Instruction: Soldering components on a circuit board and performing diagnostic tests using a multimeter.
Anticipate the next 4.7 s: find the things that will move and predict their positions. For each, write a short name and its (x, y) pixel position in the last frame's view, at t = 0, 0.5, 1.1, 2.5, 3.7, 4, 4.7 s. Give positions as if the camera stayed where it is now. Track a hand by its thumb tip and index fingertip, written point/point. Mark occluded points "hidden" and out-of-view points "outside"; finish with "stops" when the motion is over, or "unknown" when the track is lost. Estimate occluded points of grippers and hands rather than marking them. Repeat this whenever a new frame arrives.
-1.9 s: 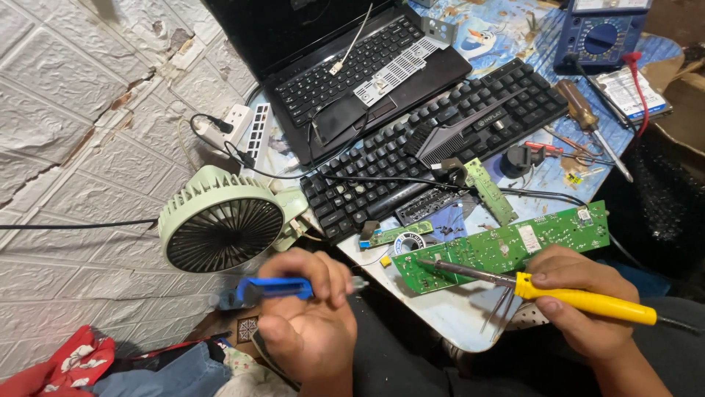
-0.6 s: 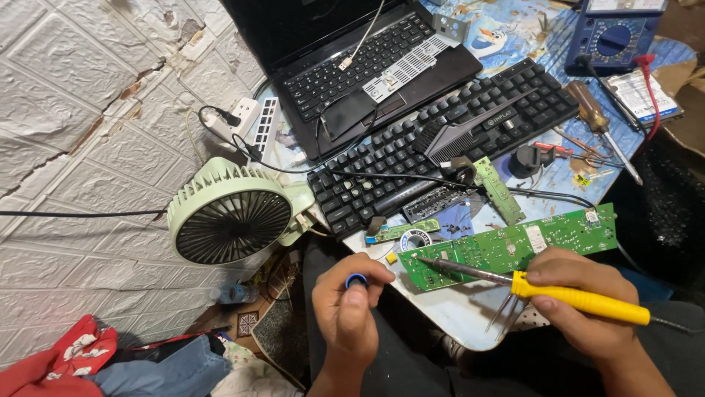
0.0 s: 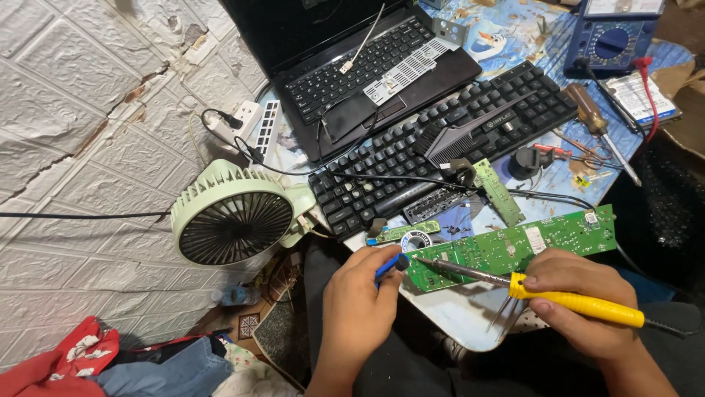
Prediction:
yellow-handled soldering iron: (532, 289) (546, 285) (538, 261) (554, 257) (586, 263) (585, 267) (577, 270)
blue desoldering pump: (390, 266) (385, 270) (392, 269) (404, 307) (417, 300) (416, 300) (410, 300)
long green circuit board: (508, 250) (512, 251) (511, 250) (521, 268) (537, 277) stops
left hand: (396, 274)/(399, 248) (402, 264)/(406, 257) (402, 272)/(411, 252) (420, 288)/(434, 284) (448, 298)/(462, 288) (449, 298)/(459, 290) (443, 297)/(454, 288)
right hand: (536, 302)/(527, 284) (556, 299)/(547, 279) (550, 290)/(548, 261) (566, 295)/(565, 258) (590, 310)/(609, 275) (588, 313)/(610, 279) (577, 308)/(598, 278)

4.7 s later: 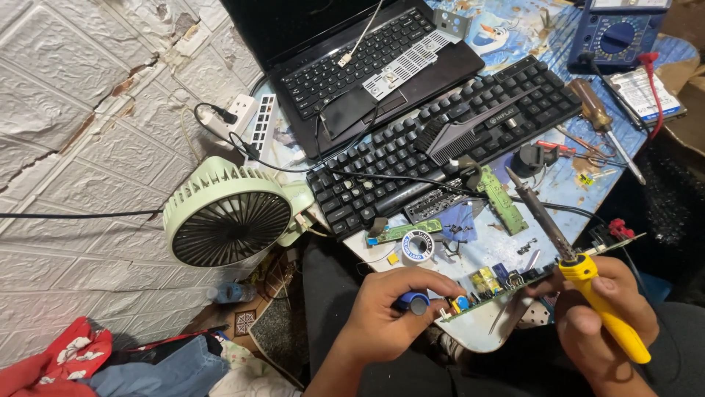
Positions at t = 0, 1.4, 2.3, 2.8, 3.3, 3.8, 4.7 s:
yellow-handled soldering iron: (579, 270) (545, 268) (558, 304) (552, 302) (551, 301) (551, 299) (557, 299)
blue desoldering pump: (411, 302) (393, 283) stops
long green circuit board: (538, 280) (519, 262) stops
small blue and yellow component: (459, 303) hidden hidden hidden hidden hidden (429, 270)
left hand: (445, 300)/(456, 290) (418, 286)/(438, 275) (419, 284)/(432, 274) (420, 283)/(424, 279) stops
right hand: (579, 309)/(601, 279) (549, 308)/(553, 277) (583, 315)/(563, 293) (574, 313)/(556, 296) (574, 313)/(556, 294) (574, 312)/(556, 293) (582, 310)/(562, 291)

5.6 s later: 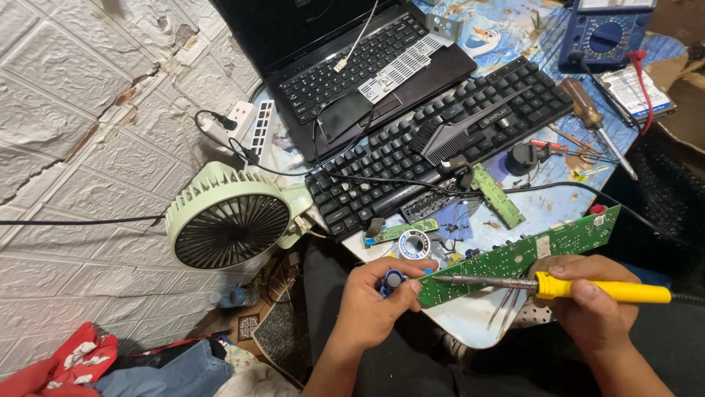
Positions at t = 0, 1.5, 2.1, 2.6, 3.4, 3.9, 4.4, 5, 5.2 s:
yellow-handled soldering iron: (553, 287) (550, 287) (543, 292) (543, 292) (542, 297) (544, 295) (544, 295) (543, 280) (543, 279)
right hand: (577, 287)/(557, 274) (575, 291)/(554, 275) (568, 294)/(548, 279) (570, 294)/(548, 277) (567, 304)/(547, 286) (569, 304)/(549, 287) (568, 303)/(549, 286) (569, 277)/(548, 267) (568, 271)/(547, 266)

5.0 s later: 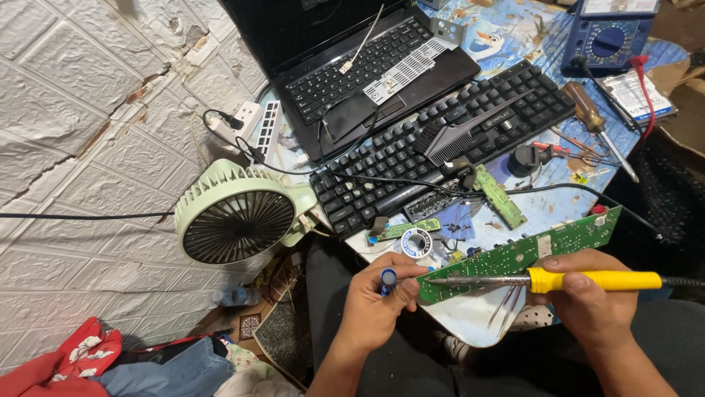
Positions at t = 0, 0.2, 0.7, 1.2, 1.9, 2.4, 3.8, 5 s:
yellow-handled soldering iron: (544, 280) (544, 278) (552, 277) (554, 278) (554, 274) (549, 279) (550, 283) (557, 294)
blue desoldering pump: (388, 281) (388, 282) (389, 284) (389, 283) (389, 283) (389, 282) (380, 278) (412, 257)
small blue and yellow component: (431, 269) (430, 270) (432, 270) (432, 269) (432, 269) (432, 268) (429, 271) (436, 284)
left hand: (412, 280)/(426, 272) (411, 280)/(425, 272) (413, 279)/(427, 272) (415, 279)/(426, 268) (416, 280)/(427, 272) (415, 279)/(428, 268) (407, 272)/(428, 266) (429, 281)/(442, 277)
right hand: (570, 277)/(549, 267) (569, 271)/(547, 266) (582, 268)/(558, 269) (583, 271)/(564, 270) (582, 261)/(559, 264) (581, 271)/(560, 269) (582, 276)/(554, 271) (594, 290)/(561, 282)

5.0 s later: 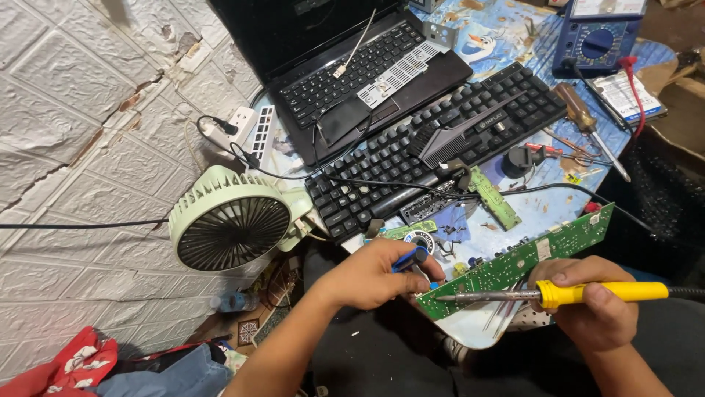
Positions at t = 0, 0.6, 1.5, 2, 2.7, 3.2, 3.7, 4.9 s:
yellow-handled soldering iron: (553, 294) (549, 292) (547, 289) (556, 286) (555, 284) (554, 283) stops
blue desoldering pump: (409, 259) (407, 267) (407, 276) (406, 275) (404, 276) (406, 275) (406, 271) (403, 270)
right hand: (589, 289)/(556, 282) (585, 288)/(554, 282) (581, 284)/(550, 278) (592, 278)/(560, 276) (589, 276)/(559, 275) (586, 276)/(558, 274) stops

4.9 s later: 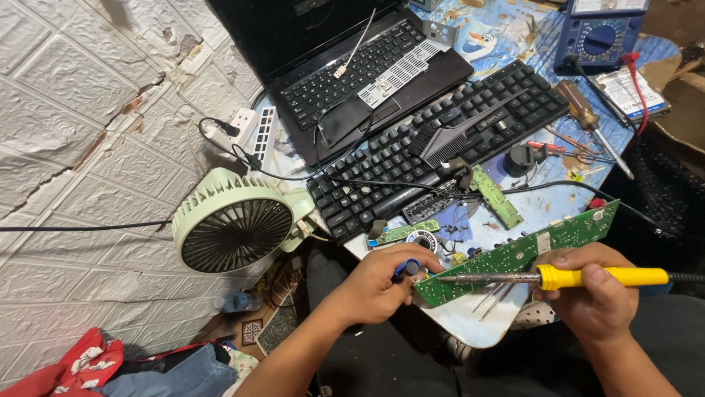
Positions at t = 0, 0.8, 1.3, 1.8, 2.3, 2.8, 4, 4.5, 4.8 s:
blue desoldering pump: (405, 269) (407, 273) (411, 271) (408, 270) (405, 267) (402, 261) (374, 250) (372, 257) (366, 261)
long green circuit board: (517, 254) (516, 255) (515, 254) (515, 255) (516, 255) (516, 253) (513, 248) (513, 247) (506, 243)
small blue and yellow component: hidden (430, 276) (430, 275) (430, 275) (431, 274) hidden (403, 251) (399, 248) (397, 253)
left hand: (424, 273)/(440, 272) (422, 278)/(446, 274) (398, 289)/(437, 273) (420, 271)/(438, 272) (423, 269)/(443, 269) (420, 270)/(441, 268) (396, 254)/(420, 244) (393, 252)/(411, 244) (396, 257)/(408, 246)
right hand: (586, 271)/(557, 271) (586, 271)/(556, 271) (584, 269)/(555, 268) (583, 269)/(554, 268) (586, 271)/(555, 269) (583, 271)/(555, 270) (580, 269)/(551, 263) (583, 269)/(552, 266) (599, 268)/(566, 260)

